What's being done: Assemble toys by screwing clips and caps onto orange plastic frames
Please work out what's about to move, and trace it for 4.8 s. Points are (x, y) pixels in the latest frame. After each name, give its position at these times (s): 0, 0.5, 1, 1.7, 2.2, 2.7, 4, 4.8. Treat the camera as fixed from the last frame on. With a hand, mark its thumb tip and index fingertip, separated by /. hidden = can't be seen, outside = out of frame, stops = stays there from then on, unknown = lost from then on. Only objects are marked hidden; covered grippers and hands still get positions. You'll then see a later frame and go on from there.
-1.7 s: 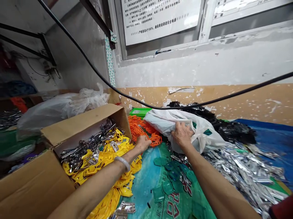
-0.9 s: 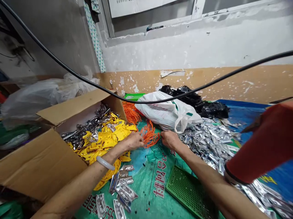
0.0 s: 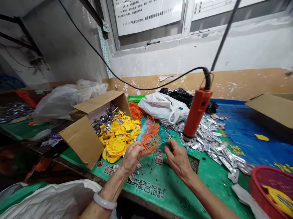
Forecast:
orange plastic frame: (148, 145) (162, 163) (163, 167) (166, 169) (164, 174) (164, 173) (166, 175) (166, 176)
teal plastic cap: (168, 145) (169, 156) (171, 171) (176, 173) (171, 176) (171, 177) (173, 180) (173, 182)
left hand: (146, 147)/(144, 150) (174, 184)/(173, 167) (173, 185)/(179, 171) (166, 165)/(172, 164) (166, 167)/(171, 168) (171, 175)/(174, 177) (174, 179)/(177, 174) (174, 177)/(176, 173)
right hand: (165, 145)/(163, 143) (171, 163)/(167, 166) (169, 178)/(169, 166) (175, 179)/(174, 164) (170, 182)/(169, 166) (170, 185)/(170, 168) (173, 188)/(172, 177) (171, 189)/(171, 181)

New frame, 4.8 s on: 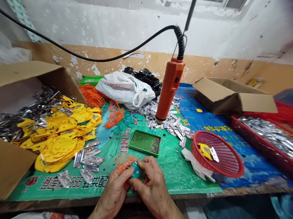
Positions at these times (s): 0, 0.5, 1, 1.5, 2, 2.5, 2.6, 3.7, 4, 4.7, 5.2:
orange plastic frame: (128, 167) (129, 166) (130, 176) (137, 171) (138, 168) (138, 167) (139, 167) (138, 166) (138, 165) (137, 165) (136, 164)
teal plastic cap: (135, 170) (135, 170) (131, 171) (138, 168) (139, 165) (140, 165) (140, 165) (139, 163) (139, 163) (138, 162) (138, 160)
orange electric screwdriver: (169, 90) (169, 90) (169, 90) (165, 104) (166, 109) (166, 110) (167, 110) (165, 110) (165, 111) (177, 104) (184, 135)
left hand: (136, 166)/(138, 160) (136, 171)/(137, 169) (133, 170)/(135, 167) (140, 169)/(141, 167) (140, 165)/(141, 167) (141, 164)/(141, 166) (141, 164)/(141, 166) (141, 162)/(141, 164) (141, 162)/(140, 165) (140, 161)/(140, 162) (139, 162)/(142, 159)
right hand: (134, 177)/(133, 170) (135, 177)/(133, 169) (162, 118)/(179, 95) (141, 112)/(146, 105) (145, 112)/(149, 113) (145, 113)/(150, 114) (145, 113)/(150, 114) (144, 115)/(149, 116) (144, 115)/(148, 116) (149, 110)/(153, 107) (149, 137)/(157, 116)

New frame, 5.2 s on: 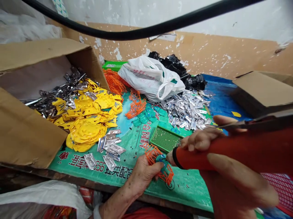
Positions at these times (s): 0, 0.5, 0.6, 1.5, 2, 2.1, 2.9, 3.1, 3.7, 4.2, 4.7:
orange plastic frame: (159, 164) (159, 164) (160, 165) (163, 165) (160, 163) (159, 162) (155, 158) stops
teal plastic cap: (162, 161) (162, 161) (161, 162) (165, 165) (162, 161) (160, 160) (155, 156) stops
orange electric screwdriver: (236, 149) (233, 149) (235, 149) (237, 108) (199, 107) (198, 107) (195, 109) (227, 102) (243, 134) (237, 134) (239, 135)
left hand: (164, 163)/(166, 161) (164, 162)/(163, 165) (164, 163)/(162, 165) (168, 167)/(165, 170) (165, 162)/(163, 165) (164, 160)/(161, 163) (157, 154)/(156, 150) stops
right hand: (210, 152)/(221, 121) (196, 152)/(209, 121) (197, 152)/(208, 122) (194, 114)/(203, 106) (174, 112)/(177, 112) (174, 112)/(177, 112) (172, 113)/(177, 113) (188, 112)/(194, 106) (205, 140)/(214, 114) (198, 141)/(208, 128) (195, 141)/(207, 121)

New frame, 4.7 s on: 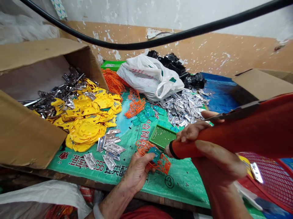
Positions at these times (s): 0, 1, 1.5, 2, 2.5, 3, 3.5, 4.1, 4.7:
orange plastic frame: (154, 158) (158, 161) (157, 159) (157, 159) (156, 156) (155, 157) (155, 156) (153, 157) (160, 167)
teal plastic cap: (154, 155) (158, 158) (158, 156) (158, 155) (156, 153) (156, 153) (157, 153) (156, 154) (160, 161)
orange electric screwdriver: (236, 132) (217, 106) (194, 108) (193, 108) (199, 106) (236, 140) (231, 140) (233, 143) (249, 130)
left hand: (156, 153)/(156, 147) (160, 154)/(160, 152) (158, 152)/(158, 152) (158, 151)/(158, 151) (157, 150)/(156, 150) (155, 150)/(157, 152) (156, 150)/(157, 152) (158, 152)/(158, 153) (163, 158)/(162, 160)
right hand: (192, 139)/(205, 118) (183, 114)/(192, 105) (169, 113)/(173, 112) (167, 113)/(170, 115) (172, 111)/(176, 110) (212, 153)/(217, 117) (203, 151)/(207, 120) (187, 158)/(193, 128) (206, 141)/(211, 121)

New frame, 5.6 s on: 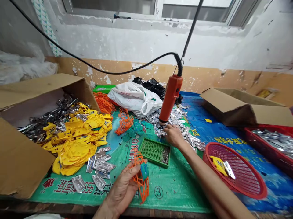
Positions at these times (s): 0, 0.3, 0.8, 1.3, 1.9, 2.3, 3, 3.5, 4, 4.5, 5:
orange plastic frame: (141, 176) (136, 175) (142, 169) (141, 175) (149, 174) (153, 175) (157, 180) (160, 184) (161, 184) (158, 178) (156, 176)
teal plastic cap: (145, 172) (141, 170) (147, 171) (146, 179) (150, 181) hidden hidden hidden hidden hidden hidden
silver clip: hidden (163, 132) (171, 154) (153, 177) (153, 183) (153, 186) (158, 199) (162, 201) (163, 198) (156, 192) (155, 190)
left hand: (141, 165)/(143, 160) (138, 174)/(139, 163) (144, 172)/(146, 166) (144, 182)/(147, 168) (145, 191)/(155, 173) (157, 194)/(160, 178) (159, 203)/(161, 189) (160, 206)/(163, 196) (159, 204)/(162, 197) (152, 193)/(152, 196) (152, 191)/(153, 196)
right hand: (162, 133)/(162, 129) (162, 131)/(162, 129) (172, 156)/(170, 153) (155, 176)/(149, 172) (155, 182)/(153, 181) (158, 185)/(157, 185) (167, 197)/(163, 197) (171, 201)/(168, 203) (170, 199)/(162, 195) (169, 191)/(162, 187) (167, 190)/(161, 186)

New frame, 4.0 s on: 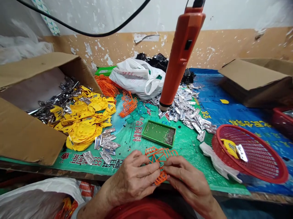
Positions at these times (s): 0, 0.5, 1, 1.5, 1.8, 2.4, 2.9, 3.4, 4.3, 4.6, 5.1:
orange plastic frame: (161, 162) (158, 157) (156, 155) (155, 156) (157, 158) (156, 159) (157, 161) (157, 158) (140, 162) (142, 161) (144, 158)
orange electric screwdriver: (180, 59) (180, 59) (180, 59) (180, 59) (180, 59) (180, 59) (180, 59) (180, 59) (186, 79) (180, 90) (182, 99)
silver clip: (163, 175) (156, 169) (156, 168) (155, 168) (156, 170) (155, 172) (155, 174) (156, 172) (141, 155) (144, 154) (147, 152)
left hand: (159, 179)/(162, 173) (152, 170)/(152, 172) (152, 168)/(153, 172) (153, 169)/(153, 172) (152, 170)/(156, 165) (152, 171)/(155, 174) (152, 172)/(156, 177) (151, 174)/(156, 176) (146, 157)/(148, 162) (148, 157)/(151, 161) (151, 154)/(155, 158)
right hand: (170, 176)/(161, 172) (169, 169)/(162, 165) (168, 168)/(161, 165) (166, 169)/(160, 166) (168, 171)/(161, 167) (164, 172)/(160, 170) (165, 175)/(161, 174) (163, 174)/(158, 174) (167, 88)/(172, 85) (159, 103)/(165, 102) (162, 109)/(168, 108)

